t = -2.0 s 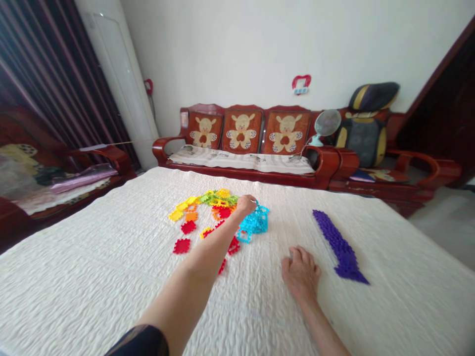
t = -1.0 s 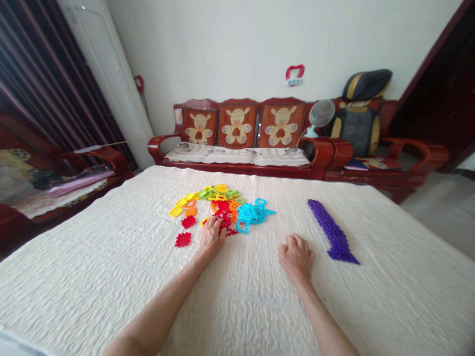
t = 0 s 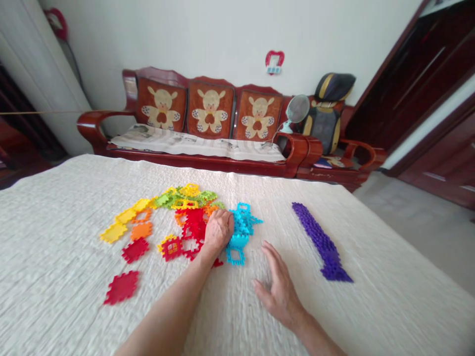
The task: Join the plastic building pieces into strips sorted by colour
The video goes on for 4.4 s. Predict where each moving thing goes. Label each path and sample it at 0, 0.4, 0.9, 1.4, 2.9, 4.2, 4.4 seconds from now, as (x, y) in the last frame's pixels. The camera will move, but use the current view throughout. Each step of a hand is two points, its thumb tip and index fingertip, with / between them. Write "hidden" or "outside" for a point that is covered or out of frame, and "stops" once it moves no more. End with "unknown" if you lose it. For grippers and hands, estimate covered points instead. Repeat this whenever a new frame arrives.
solid blue square tile: hidden (238, 236) (238, 236) (243, 232) (262, 229) (262, 224) (261, 223)
left hand: (231, 216)/(234, 220) (229, 216)/(232, 210) (226, 216)/(231, 209) (225, 215)/(229, 208) (242, 228)/(248, 219) (246, 231)/(242, 233) (246, 231)/(242, 237)
right hand: (259, 273)/(264, 245) (234, 240)/(241, 212) (234, 244)/(237, 215) (240, 238)/(239, 220) (273, 211)/(268, 208) (257, 223)/(254, 220) (258, 221)/(255, 218)

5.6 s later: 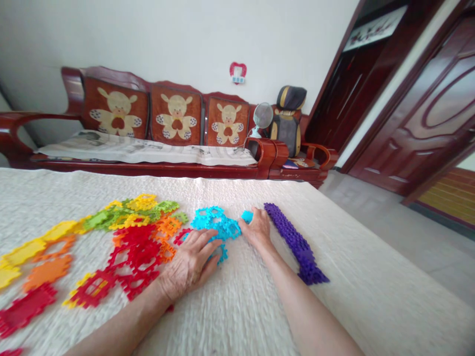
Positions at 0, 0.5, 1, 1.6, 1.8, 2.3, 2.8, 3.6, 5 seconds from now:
solid blue square tile: (247, 217) (245, 212) (247, 209) (248, 207) (248, 209) (253, 206) stops
blue square frame tile: hidden hidden hidden hidden hidden hidden hidden (219, 222) (251, 218)
left hand: (215, 255)/(222, 243) (216, 257)/(222, 255) (219, 267)/(224, 257) (217, 259)/(223, 254) (216, 258)/(222, 253) (215, 258)/(221, 251) (198, 232)/(203, 232) (195, 230)/(201, 228) (199, 234)/(206, 228)
right hand: (242, 219)/(249, 210) (244, 215)/(246, 209) (246, 213)/(245, 208) (250, 211)/(246, 206) (247, 211)/(242, 207) (244, 211)/(241, 209) (234, 211)/(226, 210) (213, 227)/(208, 221) (248, 217)/(255, 214)

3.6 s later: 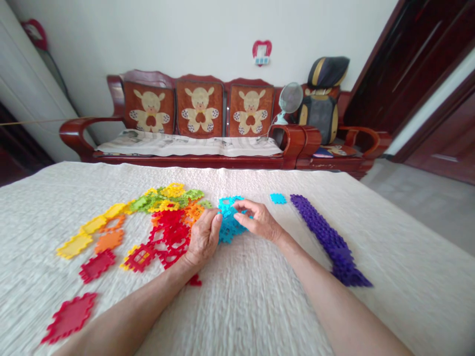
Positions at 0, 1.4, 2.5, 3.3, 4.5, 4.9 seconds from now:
blue square frame tile: (243, 211) (276, 209) (275, 190) (274, 195) stops
left hand: (219, 216)/(224, 216) (223, 221)/(229, 215) (225, 224)/(232, 220) (225, 225)/(233, 221) (227, 228)/(236, 225) (230, 230)/(238, 229)
right hand: (236, 215)/(232, 209) (273, 208)/(280, 206) (273, 193)/(277, 188) (275, 199)/(277, 196) (273, 194)/(273, 188) (266, 220)/(264, 212)

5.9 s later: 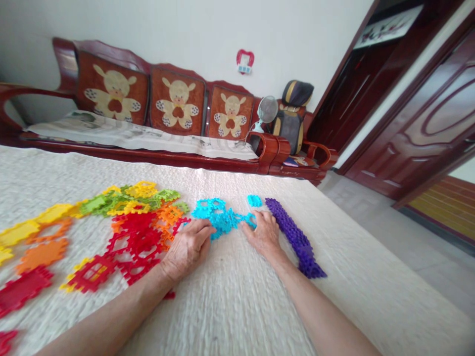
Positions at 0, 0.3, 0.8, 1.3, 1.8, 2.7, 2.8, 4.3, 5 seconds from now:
blue square frame tile: (251, 221) (254, 220) (258, 214) (253, 196) (255, 200) stops
blue square frame tile: hidden hidden hidden hidden hidden hidden hidden (227, 218) (235, 206)
right hand: (246, 222)/(252, 212) (250, 222)/(255, 210) (255, 215)/(258, 206) (252, 198)/(257, 196) (247, 218)/(245, 210) (239, 227)/(234, 217) (240, 227)/(234, 218) (228, 224)/(219, 211) (231, 215)/(234, 195)

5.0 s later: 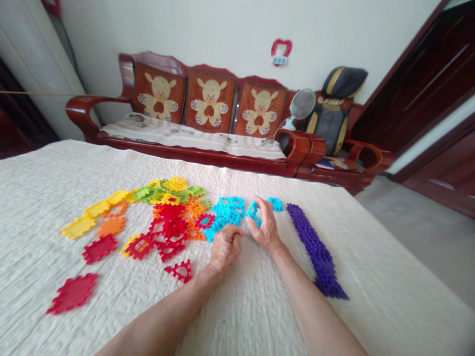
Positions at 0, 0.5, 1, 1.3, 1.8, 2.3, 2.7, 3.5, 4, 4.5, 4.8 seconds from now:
blue square frame tile: (253, 211) (275, 217) (277, 221) (276, 223) (274, 225) (277, 221) (275, 206) stops
blue square frame tile: hidden hidden hidden hidden hidden (237, 203) (237, 203) (237, 203) (236, 203) (254, 207) (274, 222)
left hand: (233, 236)/(243, 236) (235, 238)/(245, 238) (236, 241)/(245, 243) (237, 241)/(246, 244) (238, 242)/(247, 245) (237, 242)/(247, 244) (237, 241)/(248, 244) (239, 242)/(249, 245) (232, 236)/(243, 234) stops
right hand: (248, 218)/(253, 199) (271, 221)/(280, 209) (271, 221)/(279, 211) (275, 222)/(277, 212) (269, 229)/(275, 211) (273, 224)/(279, 212) (273, 210)/(281, 202) (274, 210)/(282, 203) (245, 210)/(242, 200) (261, 206)/(256, 201) (282, 216)/(273, 214)

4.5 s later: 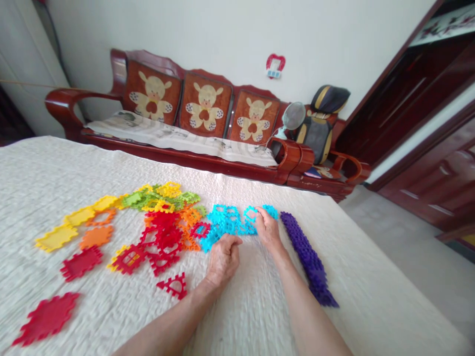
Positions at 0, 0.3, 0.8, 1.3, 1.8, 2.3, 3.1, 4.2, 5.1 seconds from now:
blue square frame tile: (251, 215) (269, 230) (271, 229) (270, 212) (270, 213) (270, 213) (270, 213) (270, 213) hidden
blue square frame tile: hidden hidden hidden hidden hidden hidden (225, 208) (266, 235) (272, 215)
left hand: (230, 246)/(241, 244) (231, 246)/(241, 245) (232, 246)/(241, 245) (232, 247)/(242, 246) (232, 247)/(242, 247) (228, 240)/(236, 236) (228, 239)/(236, 232) (232, 240)/(238, 236) (234, 239)/(239, 237)
right hand: (257, 214)/(252, 208) (276, 224)/(268, 221) (265, 229)/(274, 225) (268, 216)/(272, 206) (268, 217)/(274, 208) (251, 219)/(246, 213) (230, 215)/(223, 200) (269, 242)/(262, 226) (269, 221)/(278, 209)

